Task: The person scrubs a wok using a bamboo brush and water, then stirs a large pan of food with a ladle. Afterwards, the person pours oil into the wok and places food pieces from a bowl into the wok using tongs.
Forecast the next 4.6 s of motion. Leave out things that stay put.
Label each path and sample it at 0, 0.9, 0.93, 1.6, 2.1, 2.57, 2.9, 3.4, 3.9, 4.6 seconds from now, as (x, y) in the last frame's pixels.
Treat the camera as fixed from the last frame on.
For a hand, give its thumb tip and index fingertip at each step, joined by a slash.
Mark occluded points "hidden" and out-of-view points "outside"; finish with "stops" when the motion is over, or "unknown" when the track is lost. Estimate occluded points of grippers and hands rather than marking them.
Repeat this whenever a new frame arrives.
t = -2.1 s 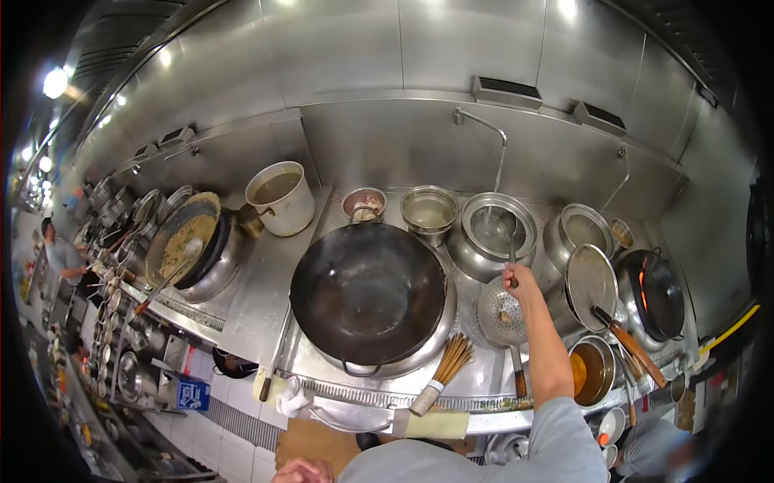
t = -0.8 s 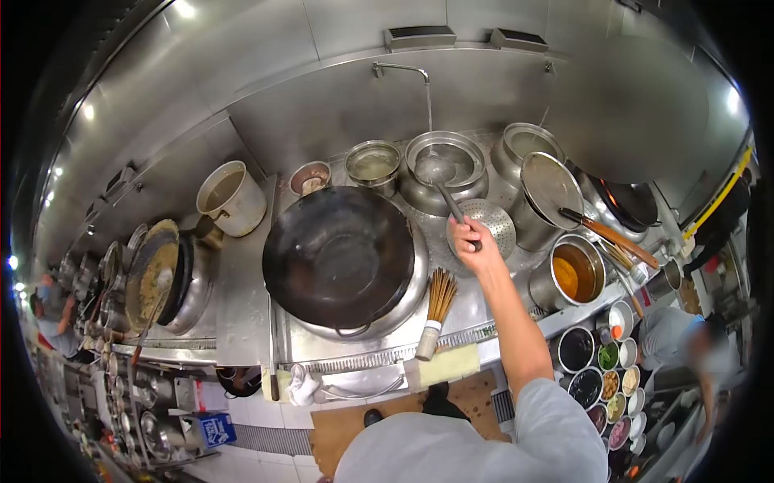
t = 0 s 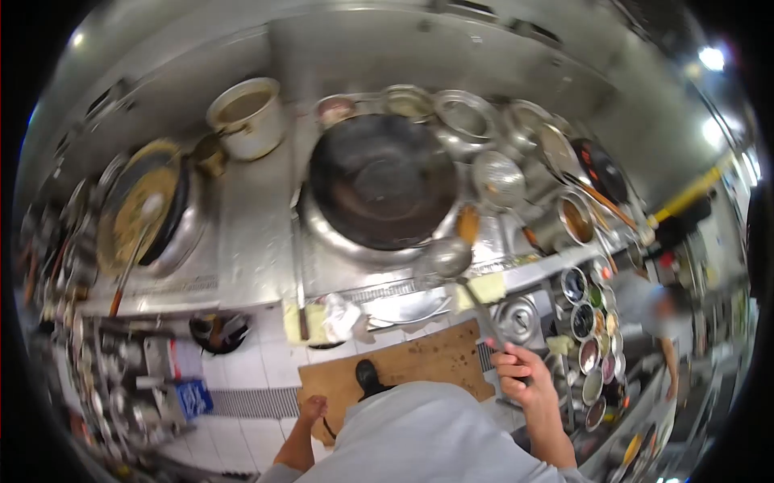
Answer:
long-handled steel ladle: (464, 287) (508, 238) (506, 237) (490, 255) (490, 255) (490, 255) hidden hidden hidden hidden
bamboo wok brush: (467, 229) (467, 229) (467, 229) (483, 241) (507, 256) (537, 295) hidden hidden hidden hidden
left hand: (324, 397)/(326, 396) (331, 382)/(335, 385) (336, 381)/(338, 384) (480, 271)/(484, 257) (498, 286)/(496, 273) (513, 404)/(524, 403) (514, 445)/(522, 451) (532, 475)/(537, 476) (548, 477)/(550, 482) (568, 463)/(567, 468)
right hand: (513, 342)/(497, 339) (521, 313)/(531, 293) (517, 309)/(527, 290) (523, 345)/(528, 334) (472, 452)/(474, 450) (416, 469)/(418, 468) (413, 470)/(413, 469) outside outside outside

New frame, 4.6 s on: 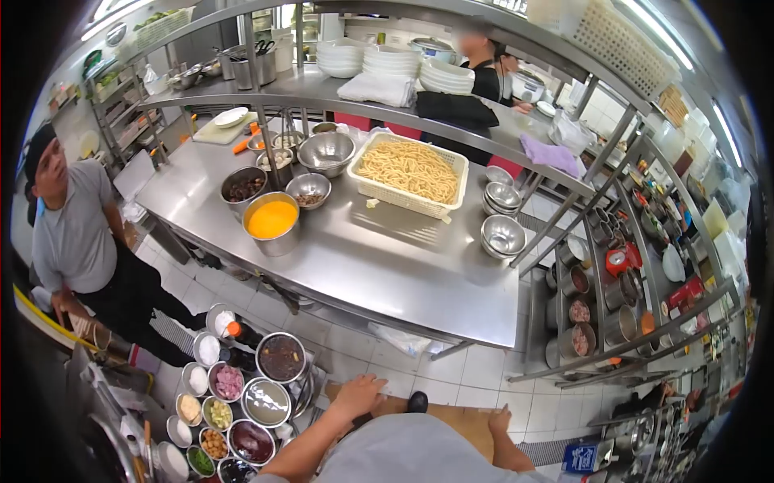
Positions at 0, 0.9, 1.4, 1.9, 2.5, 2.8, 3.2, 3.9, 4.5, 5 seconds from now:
left hand: (383, 394)/(385, 379) (417, 283)/(410, 269) (417, 282)/(413, 269) (413, 281)/(409, 268) (414, 280)/(409, 267) (415, 280)/(410, 267) (418, 283)/(410, 269) (413, 310)/(409, 293) (333, 477)/(330, 474) (333, 481)/(328, 474)
right hand: (492, 410)/(503, 404) (509, 305)/(525, 295) (511, 304)/(526, 296) (510, 303)/(525, 295) (510, 301)/(523, 294) (509, 302)/(523, 294) (509, 303)/(524, 295) (514, 355)/(519, 355) (498, 444)/(497, 442) (481, 408)/(481, 390)

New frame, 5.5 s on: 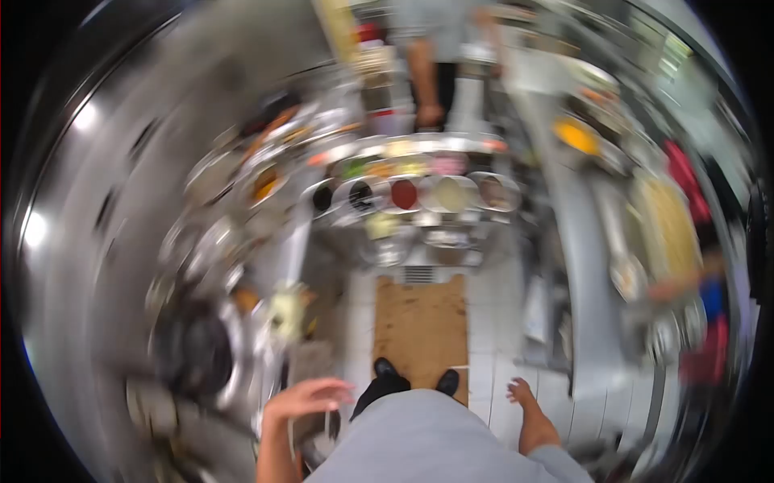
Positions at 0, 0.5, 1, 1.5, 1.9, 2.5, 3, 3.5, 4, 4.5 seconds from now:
bamboo wok brush: (254, 304) (254, 304) (254, 304) (254, 304) (250, 316) (190, 280) (202, 267) (172, 340) (177, 377) (209, 345)
large black wok: (191, 353) (191, 353) (191, 353) (191, 353) (187, 353) (182, 351) (183, 360) (157, 356) (148, 357) (145, 362)
left hand: (338, 403)/(351, 385) (263, 466)/(267, 443) (240, 444)/(243, 438) (238, 398)/(233, 389) (209, 358)/(204, 354) (200, 374)/(200, 374) (187, 410)/(190, 403) (145, 385)/(155, 388) (150, 388)/(161, 395) (140, 390)/(150, 397)
right hand: (507, 383)/(510, 376) (396, 330)/(393, 317) (307, 318)/(308, 320) (277, 338)/(272, 331) (253, 329)/(254, 306) (197, 288)/(191, 267) (212, 290)/(208, 268) (177, 354)/(176, 340) (188, 382)/(177, 362) (216, 359)/(211, 340)

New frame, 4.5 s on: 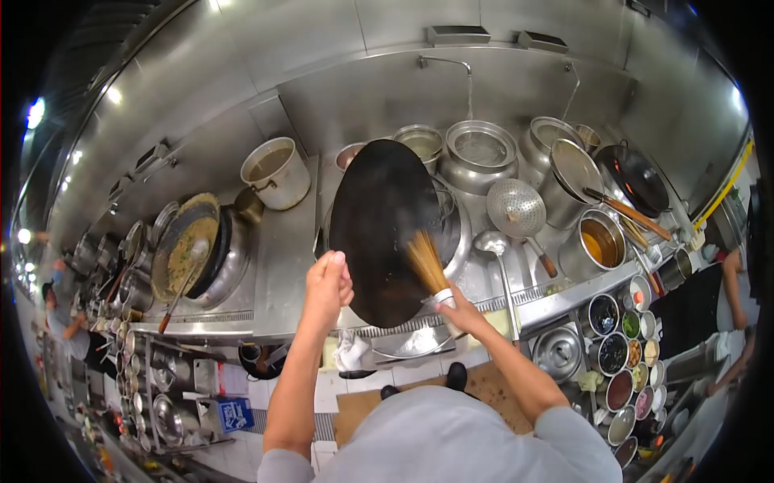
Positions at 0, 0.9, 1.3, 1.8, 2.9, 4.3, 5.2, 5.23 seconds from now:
bamboo wok brush: (433, 278) (480, 291) (483, 285) (477, 212) (523, 242) (450, 161) outside outside
large black wok: (385, 233) (392, 217) (401, 221) (401, 221) (391, 223) (400, 226) stops
white cloth: (352, 351) (352, 351) (352, 351) (352, 351) (352, 351) (355, 347) (434, 439) (438, 444)
left hand: (340, 249)/(341, 271) (385, 278)/(395, 275) (368, 320)/(368, 314) (329, 352)/(330, 346) (348, 277)/(345, 274) (355, 357)/(346, 332) (439, 434)/(449, 437) (443, 441)/(452, 442)
right hand: (430, 308)/(442, 282) (489, 323)/(500, 304) (481, 314)/(494, 293) (481, 232)/(502, 213) (529, 272)/(533, 259) (455, 203)/(473, 183) outside outside

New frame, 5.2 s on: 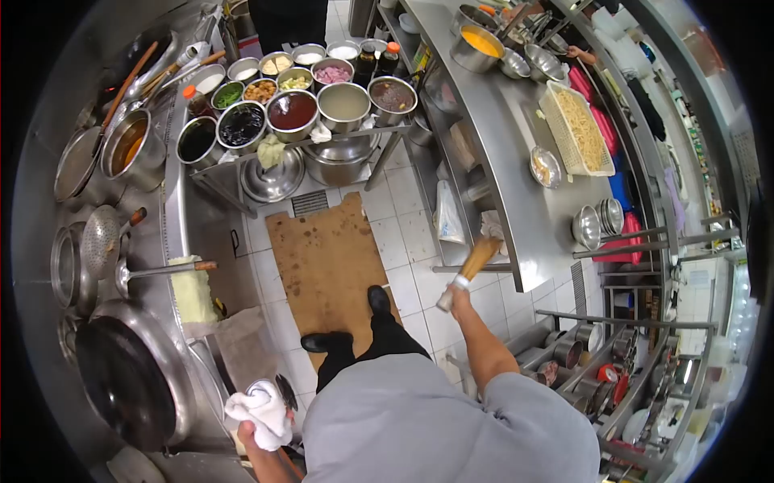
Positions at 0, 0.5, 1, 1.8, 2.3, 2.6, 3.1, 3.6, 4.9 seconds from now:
bamboo wok brush: (469, 270) (494, 260) hidden hidden hidden hidden hidden hidden hidden
white cloth: (260, 412) (336, 361) (341, 352) (295, 280) (529, 209) (657, 194) (677, 197) (670, 188) hidden
left hand: (242, 420)/(265, 389) (323, 363)/(332, 351) (335, 351)/(338, 344) (257, 280)/(295, 255) (581, 229)/(571, 204) (680, 214)/(693, 203) (685, 216)/(697, 208) (521, 268)/(515, 265) (216, 304)/(224, 291)
right hand: (447, 281)/(450, 279) (477, 238)/(482, 247) (477, 226)/(482, 224) (424, 277)/(422, 257) (541, 261)/(552, 248) (544, 263)/(554, 253) (544, 259)/(552, 249) (524, 234)/(529, 213) (135, 168)/(118, 162)

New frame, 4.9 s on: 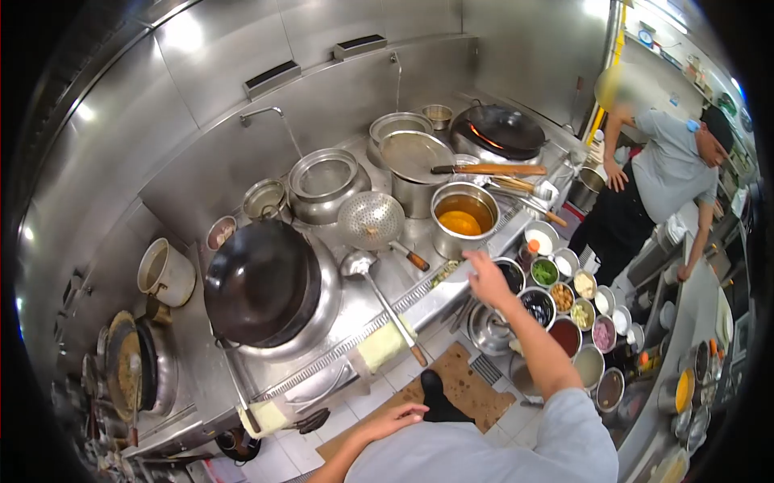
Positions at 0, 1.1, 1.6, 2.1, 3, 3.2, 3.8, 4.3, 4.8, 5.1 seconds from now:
mesh strainers with wooden handle: (433, 163) (339, 130) (159, 355) (194, 359) (185, 370) stops
left hand: (421, 415)/(428, 409) (374, 392)/(379, 382) (273, 469)/(271, 456) outside (219, 434)/(201, 419) (221, 432)/(202, 417) (296, 432)/(288, 420) (438, 439)/(440, 425) (411, 400)/(414, 387) (403, 373)/(401, 362)
right hand: (473, 270)/(470, 250) (397, 193)/(388, 178) (176, 404)/(176, 399) (213, 410)/(215, 397) (386, 403)/(374, 390) (450, 414)/(447, 402) (483, 437)/(483, 435) (500, 435)/(501, 429) (480, 330)/(479, 324) (471, 185)/(471, 179)

